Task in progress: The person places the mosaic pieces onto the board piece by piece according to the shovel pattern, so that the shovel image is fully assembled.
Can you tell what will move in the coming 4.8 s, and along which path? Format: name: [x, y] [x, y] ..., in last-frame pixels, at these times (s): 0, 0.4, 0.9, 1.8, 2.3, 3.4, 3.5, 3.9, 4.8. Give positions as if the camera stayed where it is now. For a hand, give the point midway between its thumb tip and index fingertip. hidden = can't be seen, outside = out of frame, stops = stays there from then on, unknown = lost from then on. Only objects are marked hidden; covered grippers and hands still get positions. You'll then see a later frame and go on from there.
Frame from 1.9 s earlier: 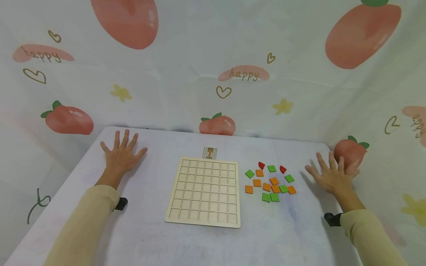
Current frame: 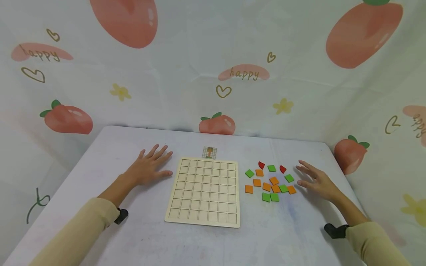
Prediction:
green square tile: [290, 178] [290, 178] [290, 178] [290, 178] [288, 177] [254, 186] [249, 189] [233, 201] [214, 217]
left hand: [168, 163] [174, 171] [177, 177] unknown
right hand: [297, 172] [293, 174] [291, 174] [291, 175] [291, 176] [254, 189] [250, 192] [233, 204] [213, 219]

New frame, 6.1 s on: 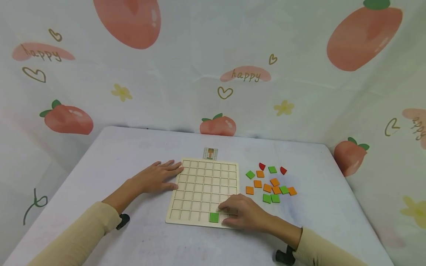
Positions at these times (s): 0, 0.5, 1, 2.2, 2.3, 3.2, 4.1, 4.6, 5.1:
green square tile: [284, 190] [284, 190] [284, 190] [284, 190] [284, 188] [254, 188] [213, 205] [206, 216] [204, 216]
right hand: [219, 218] [254, 202] [279, 189] [285, 187] [286, 186] [255, 190] [211, 206] [203, 217] [201, 218]

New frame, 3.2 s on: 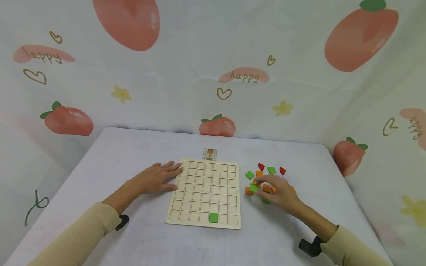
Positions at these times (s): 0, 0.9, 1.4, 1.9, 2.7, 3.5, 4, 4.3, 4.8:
green square tile: [254, 188] [213, 205] [205, 216] stops
right hand: [254, 190] [211, 206] [202, 217] [200, 218] [200, 218] [248, 196] [269, 188] [272, 195] [275, 199]

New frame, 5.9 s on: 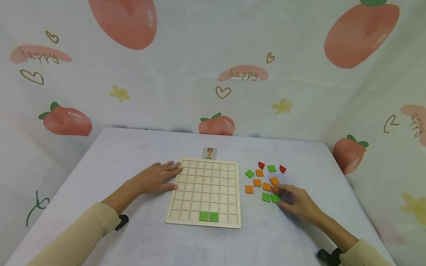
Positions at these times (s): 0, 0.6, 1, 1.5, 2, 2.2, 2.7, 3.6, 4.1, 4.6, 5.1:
green square tile: [276, 198] [274, 199] [258, 197] [228, 194] [205, 210] [199, 213] [196, 216] stops
right hand: [275, 198] [272, 198] [257, 196] [225, 194] [201, 208] [195, 213] [190, 216] [188, 218] [189, 217] [189, 217] [207, 212]

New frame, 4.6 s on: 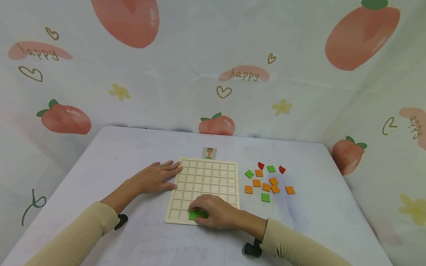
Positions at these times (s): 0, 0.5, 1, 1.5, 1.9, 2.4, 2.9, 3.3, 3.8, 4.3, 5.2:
orange square tile: [290, 190] [290, 190] [290, 190] [290, 190] [290, 190] [290, 188] [274, 184] [258, 177] [235, 184] [216, 196] [205, 205]
right hand: [189, 217] [207, 211] [264, 193] [289, 189] [290, 191] [289, 190] [274, 184] [257, 179] [233, 185] [213, 198] [201, 208]

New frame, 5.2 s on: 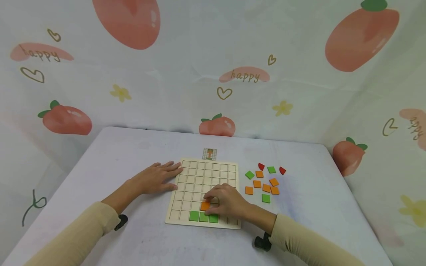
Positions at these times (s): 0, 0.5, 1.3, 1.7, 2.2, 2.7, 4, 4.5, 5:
orange square tile: [275, 191] [275, 191] [275, 191] [275, 191] [275, 191] [275, 191] [253, 185] [221, 190] [208, 196]
right hand: [201, 209] [201, 208] [212, 201] [245, 190] [272, 190] [276, 190] [253, 186] [220, 190] [204, 195]

